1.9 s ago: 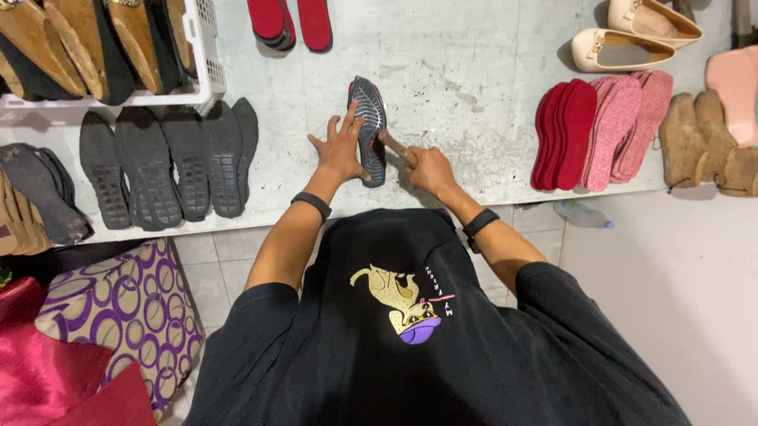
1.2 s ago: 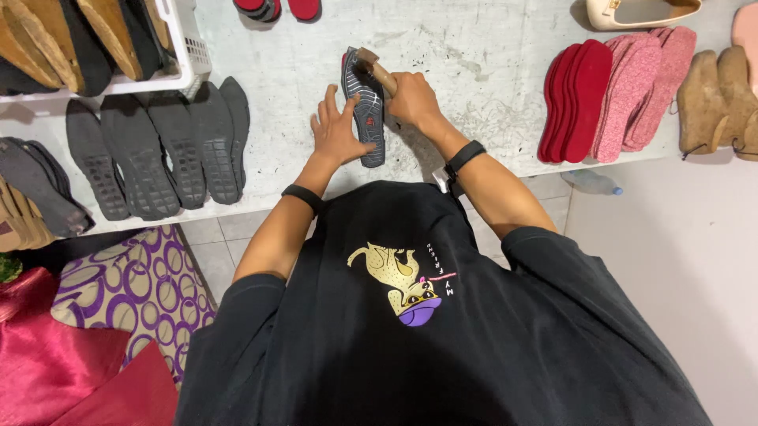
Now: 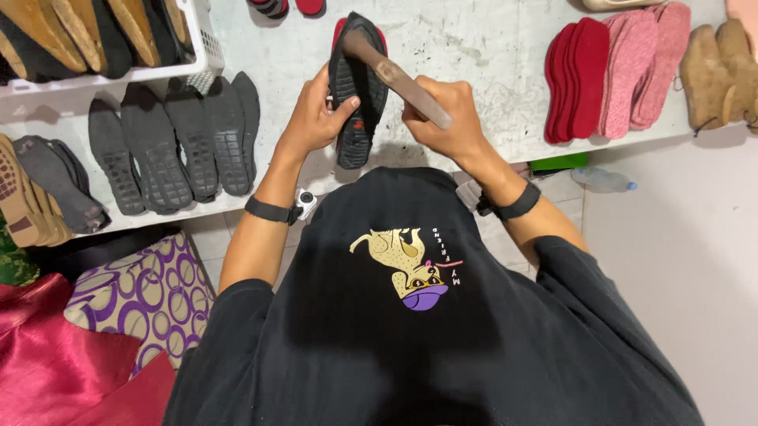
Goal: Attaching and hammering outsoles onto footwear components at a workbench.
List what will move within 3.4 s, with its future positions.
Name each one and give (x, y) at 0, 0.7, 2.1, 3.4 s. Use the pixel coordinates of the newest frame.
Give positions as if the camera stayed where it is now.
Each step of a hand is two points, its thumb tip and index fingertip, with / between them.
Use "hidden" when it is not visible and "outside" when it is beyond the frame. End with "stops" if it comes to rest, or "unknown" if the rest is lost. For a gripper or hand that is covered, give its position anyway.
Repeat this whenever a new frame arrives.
wooden-handled hammer: (405, 89) (415, 145) (422, 86) (417, 84)
black outsole joined to red insole: (358, 92) (359, 71) (396, 44) (311, 52)
left hand: (359, 98)/(354, 60) (342, 36)/outside (379, 14)/outside outside
right hand: (409, 109)/(414, 109) (425, 154)/(435, 149) (439, 104)/(439, 83) (303, 102)/(297, 71)

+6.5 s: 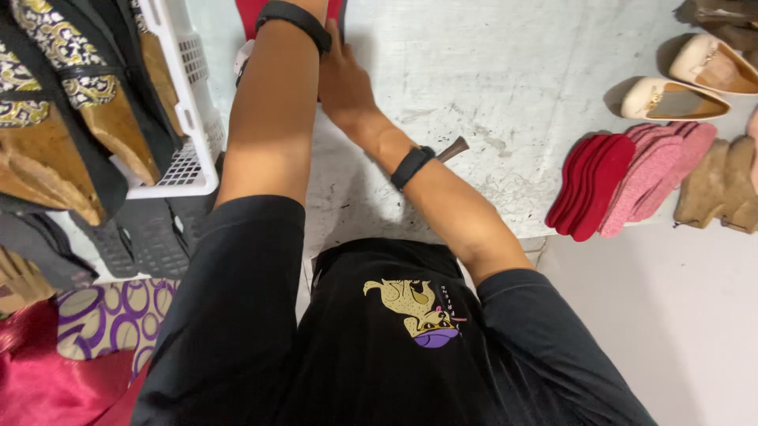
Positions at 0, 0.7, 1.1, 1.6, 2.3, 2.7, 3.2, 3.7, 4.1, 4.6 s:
wooden-handled hammer: (450, 150) (450, 150) (450, 150) (419, 167) (435, 191) stops
black outsole joined to red insole: (332, 12) outside outside stops
red insole with grey underside: (602, 183) (602, 183) (602, 183) (602, 183) (602, 183) (602, 183) (614, 178) (611, 182) (512, 189) (372, 202)
right hand: (326, 75)/(318, 39) (341, 103)/(336, 49) (381, 212)/(373, 187) (427, 241)/(428, 222) (525, 252)/(551, 236) (563, 245)/(587, 226) (570, 231)/(584, 213) (568, 232)/(594, 210) (509, 235)/(521, 209) (392, 248)/(382, 219)

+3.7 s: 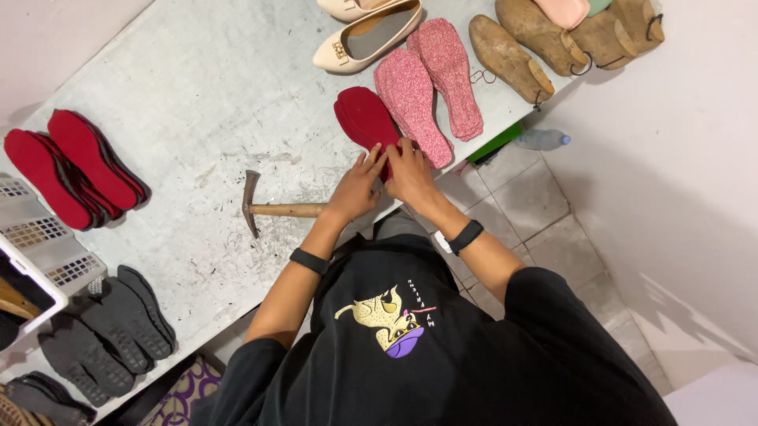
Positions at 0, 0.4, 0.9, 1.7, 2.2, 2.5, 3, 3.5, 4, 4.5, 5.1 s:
red insole with grey underside: (370, 121) (301, 171) (230, 234) (260, 217) (267, 220) (274, 213) (277, 207) (259, 202) (257, 188) stops
left hand: (375, 198)/(384, 155) (307, 231)/(292, 203) (209, 268)/(199, 261) (238, 234)/(229, 231) (241, 235)/(229, 234) (246, 236)/(236, 242) (240, 235)/(233, 241) (195, 277)/(187, 274) (136, 355)/(129, 355) (132, 377)/(113, 381) (136, 371)/(116, 372)
right hand: (392, 180)/(390, 149) (336, 214)/(317, 189) (254, 280)/(226, 262) (254, 233)/(254, 224) (258, 233)/(257, 223) (264, 229)/(266, 223) (261, 229)/(260, 225) (248, 257)/(245, 251) (201, 319)/(198, 315) (141, 369)/(138, 361) (143, 369)/(132, 363)

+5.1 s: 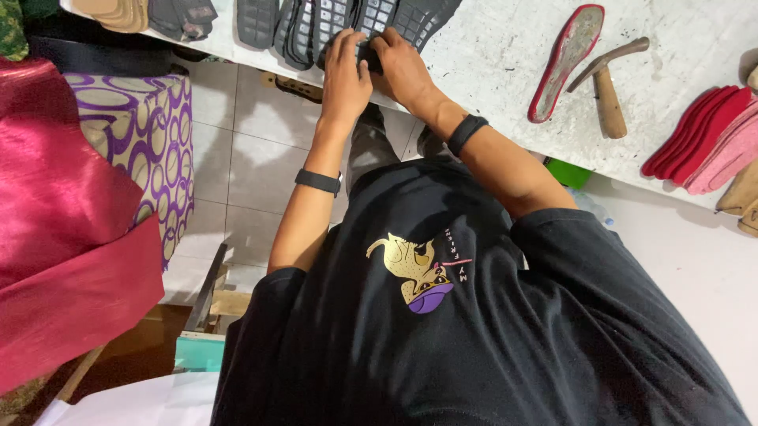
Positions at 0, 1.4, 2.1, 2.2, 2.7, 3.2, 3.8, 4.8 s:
black rubber outsole: (257, 21) (249, 10) (293, 30) (319, 33) (487, 86) (536, 97) (544, 102) (545, 93)
left hand: (365, 62)/(362, 34) (250, 19)/outside (283, 40)/(277, 13) (320, 61)/(317, 31) (494, 112)/(490, 75) (555, 126)/(556, 94) (562, 130)/(562, 99) (581, 105)/(575, 92)
right hand: (372, 70)/(375, 49) (266, 27)/(253, 11) (303, 9)/outside (336, 9)/outside (532, 94)/(546, 71) (588, 116)/(601, 98) (606, 127)/(623, 113) (595, 133)/(604, 113)

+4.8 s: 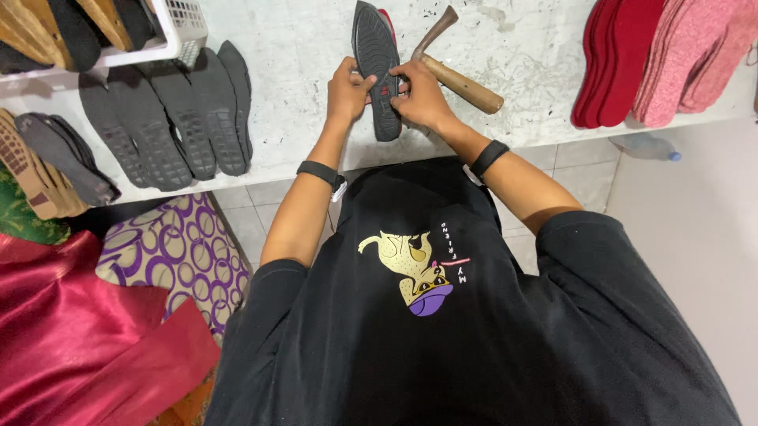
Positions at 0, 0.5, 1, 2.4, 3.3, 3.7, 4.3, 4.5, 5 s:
wooden-handled hammer: (452, 78) (452, 78) (452, 78) (452, 78) (427, 78) (442, 92) stops
red insole with grey underside: (388, 24) (382, 13) (379, 15) (383, 32) (375, 29) (380, 28) (380, 74) (383, 73) (394, 89)
black rubber outsole: (377, 71) (370, 70) (369, 72) (375, 78) (362, 79) (364, 82) (346, 83) (347, 82) (365, 61)
left hand: (374, 78)/(360, 70) (368, 80)/(345, 49) (371, 89)/(347, 30) (373, 114)/(360, 39) (374, 117)/(344, 56) (375, 114)/(345, 48) (355, 80)/(367, 45) (343, 52)/(373, 34) (355, 39)/(384, 10)
right hand: (394, 100)/(391, 75) (383, 105)/(385, 73) (393, 112)/(382, 76) (385, 107)/(373, 56) (417, 92)/(414, 64) (377, 92)/(390, 93) (366, 108)/(370, 71) (363, 106)/(366, 65) (382, 131)/(398, 42)

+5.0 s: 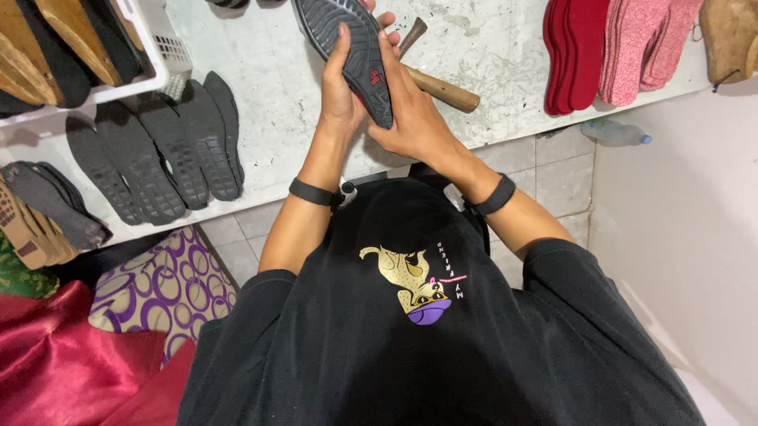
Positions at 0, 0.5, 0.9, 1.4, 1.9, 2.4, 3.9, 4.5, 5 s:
wooden-handled hammer: (436, 86) (437, 75) (438, 76) (448, 110) (507, 80) (529, 55) (487, 133) (541, 134) (531, 122)
red insole with grey underside: (386, 95) (413, 111) (397, 115) (423, 124) (447, 176) (445, 175) (405, 113) (438, 104) (462, 124)
black rubber outsole: (355, 53) (371, 79) (372, 121) (402, 129) (434, 120) (435, 107) (419, 86) (452, 80) (474, 92)
left hand: (345, 32)/(370, 5) (366, 48)/(379, 15) (385, 124)/(403, 79) (412, 108)/(429, 103) (451, 108)/(464, 86) (460, 115)/(464, 62) (405, 58)/(419, 44) (431, 56)/(451, 39) (423, 78)/(488, 36)
right hand: (375, 122)/(386, 31) (440, 97)/(443, 59) (450, 97)/(454, 81) (455, 136)/(460, 123) (495, 111)/(485, 72) (501, 96)/(513, 58) (493, 161)/(500, 149) (558, 157)/(560, 146) (548, 138)/(553, 129)

